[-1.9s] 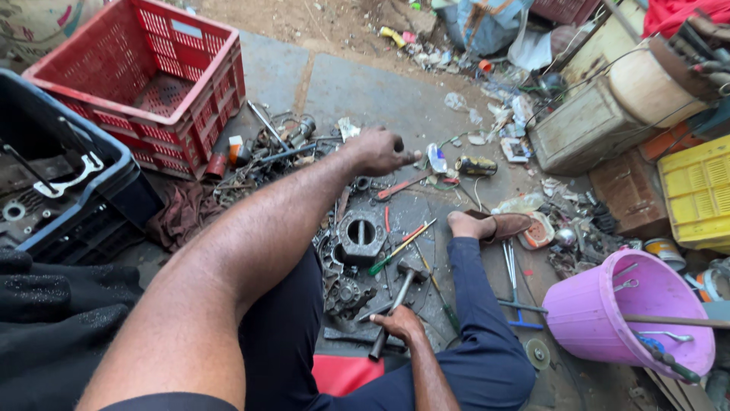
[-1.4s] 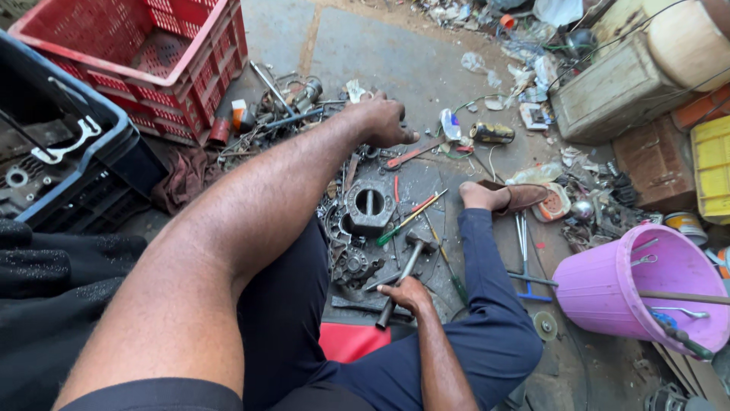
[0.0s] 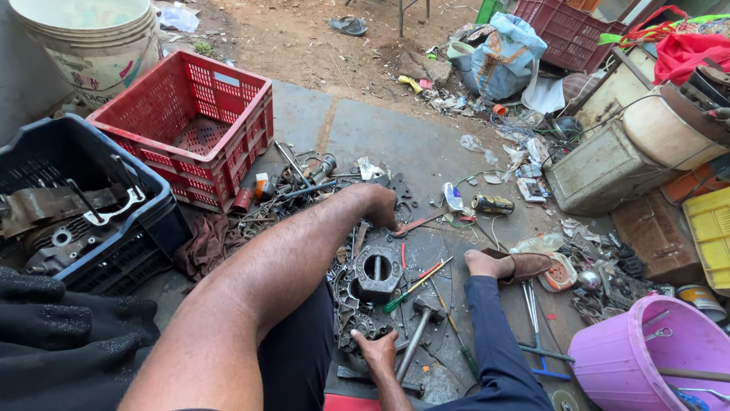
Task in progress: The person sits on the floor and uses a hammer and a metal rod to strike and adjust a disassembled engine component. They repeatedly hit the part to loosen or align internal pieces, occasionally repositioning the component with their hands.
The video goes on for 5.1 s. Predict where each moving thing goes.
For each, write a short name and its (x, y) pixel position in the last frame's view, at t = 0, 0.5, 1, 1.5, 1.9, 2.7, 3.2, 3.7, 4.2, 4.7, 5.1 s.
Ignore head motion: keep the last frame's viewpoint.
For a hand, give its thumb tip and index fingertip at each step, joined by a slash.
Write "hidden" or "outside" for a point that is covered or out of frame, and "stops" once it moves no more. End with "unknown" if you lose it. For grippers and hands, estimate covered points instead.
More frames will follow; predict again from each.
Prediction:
grey engine casing half with long stud: (356, 321) (358, 319) (391, 308) (454, 247) (454, 241) (482, 235) (474, 232) (417, 265) (378, 284) stops
left hand: (394, 233)/(383, 218) (389, 234)/(377, 219) (358, 203)/(352, 196) (398, 158)/(402, 175) (420, 155)/(431, 178) (422, 133)/(466, 156) (419, 134)/(459, 157) (399, 132)/(398, 136) (402, 143)/(404, 148) (404, 138)/(396, 138) (403, 139)/(396, 139)
right hand: (354, 332)/(392, 333) (362, 332)/(391, 336) (389, 325)/(418, 319) (450, 289)/(496, 294) (451, 283)/(503, 292) (469, 283)/(505, 308) (468, 281)/(510, 303) (429, 300)/(455, 296) (387, 309)/(387, 316) (371, 315)/(384, 325) (401, 316)/(420, 308)

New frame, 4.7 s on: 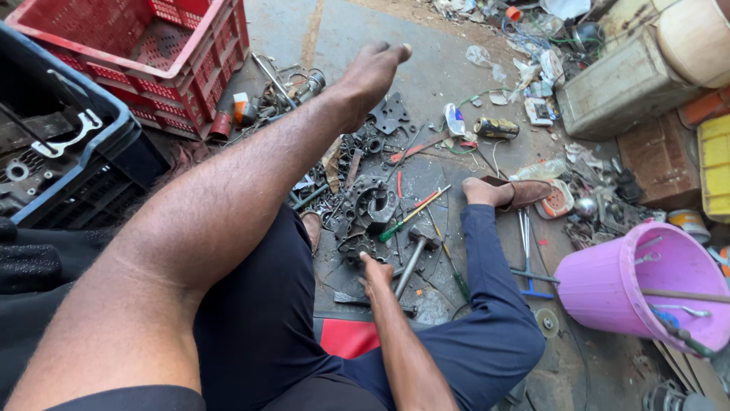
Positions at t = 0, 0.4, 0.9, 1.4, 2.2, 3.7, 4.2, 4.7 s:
metal-handled hammer: (409, 267) (409, 267) (412, 282) (416, 282) (407, 283) stops
left hand: (406, 51)/(394, 51) (404, 51)/(394, 52) (386, 172)/(381, 150) (381, 167)/(376, 147) (369, 162)/(365, 149) (358, 157)/(356, 148) stops
right hand: (363, 251)/(375, 260) (394, 253)/(412, 244) (386, 269)/(397, 258) stops

